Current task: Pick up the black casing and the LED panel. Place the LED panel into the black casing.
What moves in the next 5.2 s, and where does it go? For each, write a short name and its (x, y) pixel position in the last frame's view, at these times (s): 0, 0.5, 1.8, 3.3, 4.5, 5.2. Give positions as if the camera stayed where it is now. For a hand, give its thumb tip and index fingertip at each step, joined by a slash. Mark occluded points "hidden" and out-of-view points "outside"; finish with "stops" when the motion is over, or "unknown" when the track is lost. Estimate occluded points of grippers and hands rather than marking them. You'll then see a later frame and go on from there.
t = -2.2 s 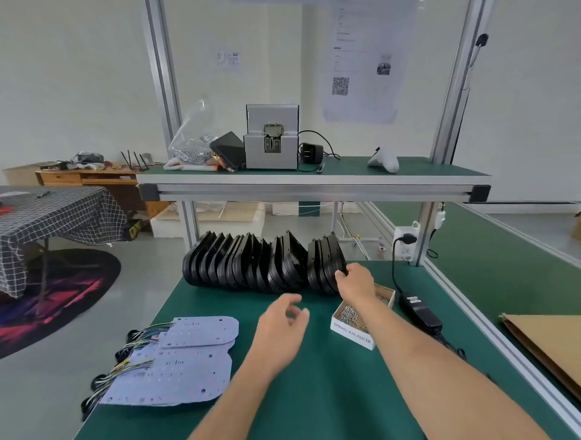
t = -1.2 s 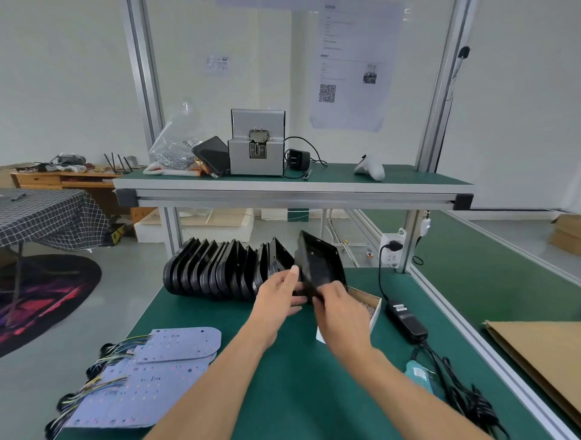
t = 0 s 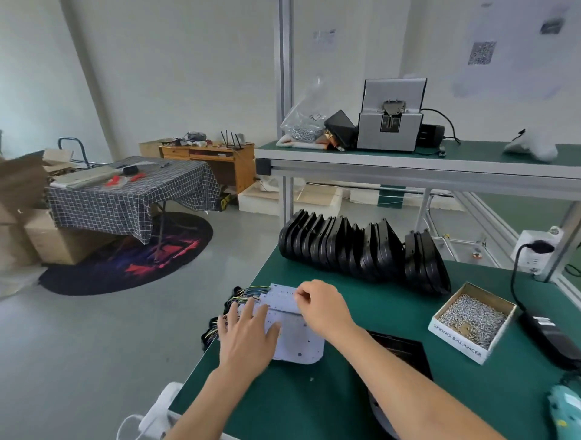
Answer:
black plastic casing: (404, 367) (404, 367) (404, 367) (404, 367) (433, 358) (472, 334)
white LED panel with cable: (286, 299) (303, 300) (365, 257) (491, 423) (490, 419) (531, 436)
left hand: (275, 319)/(266, 303) (275, 345)/(266, 320) (230, 262)/(222, 290) (381, 327)/(362, 318) (411, 328)/(409, 315) (395, 300)/(403, 306)
right hand: (303, 294)/(299, 304) (262, 285)/(262, 289) (360, 187)/(350, 198) (436, 304)/(443, 330) (435, 301)/(452, 289) (478, 278)/(483, 294)

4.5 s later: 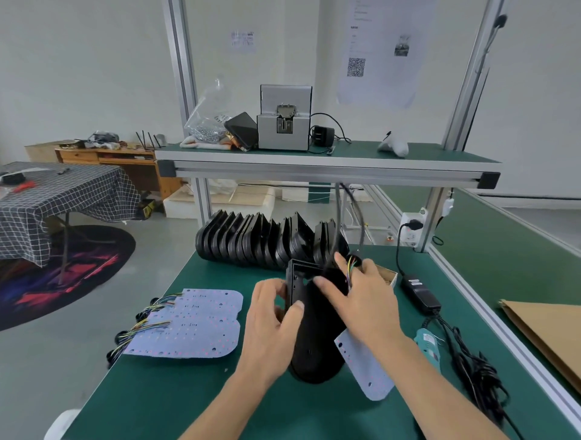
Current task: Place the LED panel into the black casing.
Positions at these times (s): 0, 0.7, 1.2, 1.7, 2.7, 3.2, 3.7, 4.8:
black plastic casing: (315, 324) (336, 297) (373, 213) (343, 271) (314, 316) (308, 322) (310, 322) (306, 326)
white LED panel with cable: (365, 365) (383, 368) (402, 296) (378, 342) (357, 359) (342, 363) (344, 372) (342, 362)
left hand: (297, 303)/(295, 292) (284, 281)/(292, 285) (276, 348)/(277, 356) (306, 250)/(326, 239) (287, 258)/(306, 267) (292, 260)/(311, 266) (296, 259)/(310, 282) (298, 260)/(290, 286)
right hand: (318, 277)/(337, 266) (343, 253)/(345, 264) (396, 180)/(394, 177) (355, 228)/(354, 229) (330, 274)/(328, 247) (310, 278)/(306, 261) (306, 278)/(310, 281) (309, 283)/(306, 273)

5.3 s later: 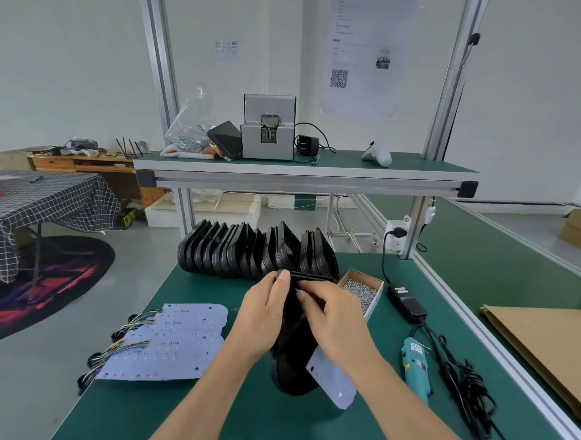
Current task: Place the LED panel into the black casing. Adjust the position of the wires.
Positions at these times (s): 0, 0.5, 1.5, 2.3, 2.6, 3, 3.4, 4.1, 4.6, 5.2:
black plastic casing: (296, 337) (298, 340) (312, 342) (305, 342) (305, 342) (308, 350) (310, 346) (310, 346) (329, 342) (342, 346)
white LED panel with cable: (330, 377) (336, 386) (312, 329) (304, 341) (304, 342) (307, 350) (309, 346) (309, 347) (327, 344) (339, 347)
left hand: (287, 272)/(278, 299) (288, 275)/(295, 299) (269, 281)/(299, 291) (272, 272)/(292, 286) (298, 289)/(294, 287) (301, 296)/(297, 290) (302, 294)/(302, 288) (301, 294)/(301, 290) (273, 276)/(310, 291) (313, 313)/(327, 304)
right hand: (300, 291)/(292, 287) (300, 294)/(291, 296) (326, 303)/(324, 302) (319, 320)/(318, 281) (319, 319)/(317, 276) (321, 326)/(312, 293) (322, 316)/(319, 288) (318, 314)/(311, 282) (326, 291)/(334, 283) (333, 290)/(342, 285)

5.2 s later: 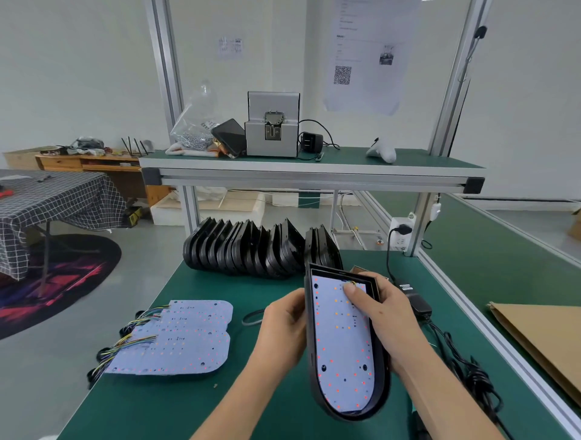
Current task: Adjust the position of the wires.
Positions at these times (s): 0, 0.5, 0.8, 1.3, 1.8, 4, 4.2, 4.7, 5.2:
black plastic casing: (347, 341) (334, 342) (334, 343) (334, 344) (326, 336) (329, 314) (328, 340) (326, 342) (324, 351)
white LED panel with cable: (343, 343) (334, 342) (333, 343) (333, 343) (325, 336) hidden hidden hidden hidden
left hand: (318, 309)/(331, 300) (317, 304)/(316, 288) (318, 297)/(314, 284) (318, 295)/(317, 283) (310, 292)/(307, 279) (322, 269)/(322, 289) (321, 274)/(321, 295) stops
right hand: (337, 286)/(346, 281) (336, 284)/(345, 273) (332, 287)/(342, 275) (333, 285)/(346, 276) (329, 289)/(344, 263) (315, 371)/(301, 375) (346, 298)/(351, 265) (323, 288)/(315, 283) (326, 294)/(321, 289)

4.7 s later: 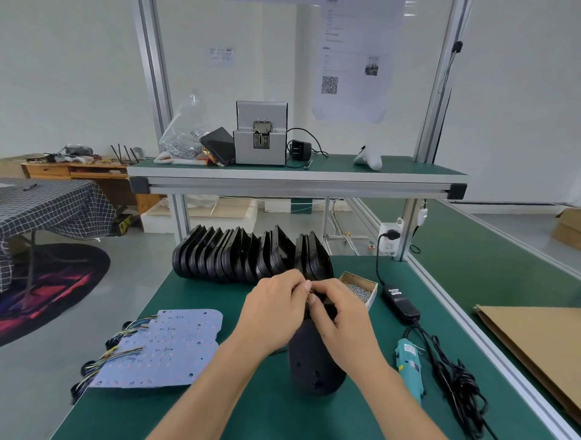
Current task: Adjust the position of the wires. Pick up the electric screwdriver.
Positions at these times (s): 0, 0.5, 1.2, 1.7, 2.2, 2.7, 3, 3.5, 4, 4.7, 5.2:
black plastic casing: (314, 349) (312, 359) (312, 366) (303, 370) (320, 358) (313, 372) (312, 365) (302, 373) (301, 369) (310, 344) (311, 336)
left hand: (305, 281)/(303, 299) (309, 280)/(305, 302) (318, 286)/(313, 310) (306, 285)/(301, 309) (304, 301)/(294, 326) (298, 312)/(290, 333) (304, 309)/(294, 330) (305, 306)/(293, 332) (308, 314)/(293, 337) (304, 317)/(297, 343) (308, 322)/(293, 340)
right hand: (310, 295)/(302, 290) (314, 301)/(309, 296) (314, 321)/(316, 312) (304, 326)/(302, 305) (307, 316)/(313, 305) (307, 324)/(304, 309) (317, 323)/(299, 308) (313, 324)/(302, 310) (314, 328)/(307, 312) (318, 315)/(305, 310) (324, 316)/(314, 307)

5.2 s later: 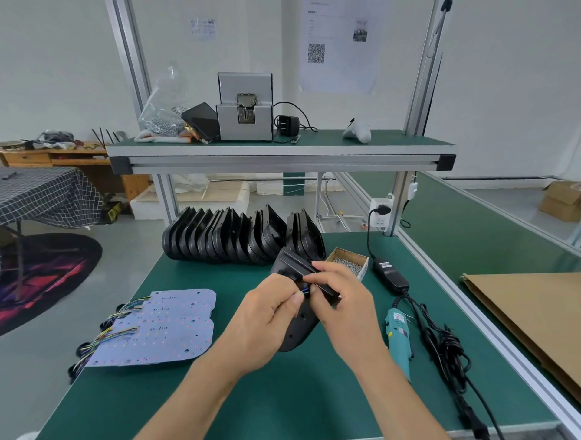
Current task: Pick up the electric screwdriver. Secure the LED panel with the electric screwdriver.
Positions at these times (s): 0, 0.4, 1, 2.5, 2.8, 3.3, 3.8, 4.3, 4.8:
black plastic casing: (301, 307) (300, 316) (312, 309) (314, 329) (314, 325) (317, 325) (318, 324) (315, 324) (318, 331)
left hand: (297, 293)/(283, 311) (278, 270)/(279, 300) (273, 268)/(276, 259) (292, 287)/(296, 274) (288, 288)/(292, 279) (285, 289)/(289, 283) (292, 283)/(293, 268) (290, 279)/(293, 259) (292, 285)/(294, 273)
right hand: (314, 288)/(304, 280) (318, 298)/(333, 249) (308, 274)/(307, 245) (306, 285)/(303, 246) (302, 288)/(301, 246) (306, 287)/(302, 250) (311, 290)/(305, 250) (304, 286)/(302, 248) (323, 287)/(302, 265)

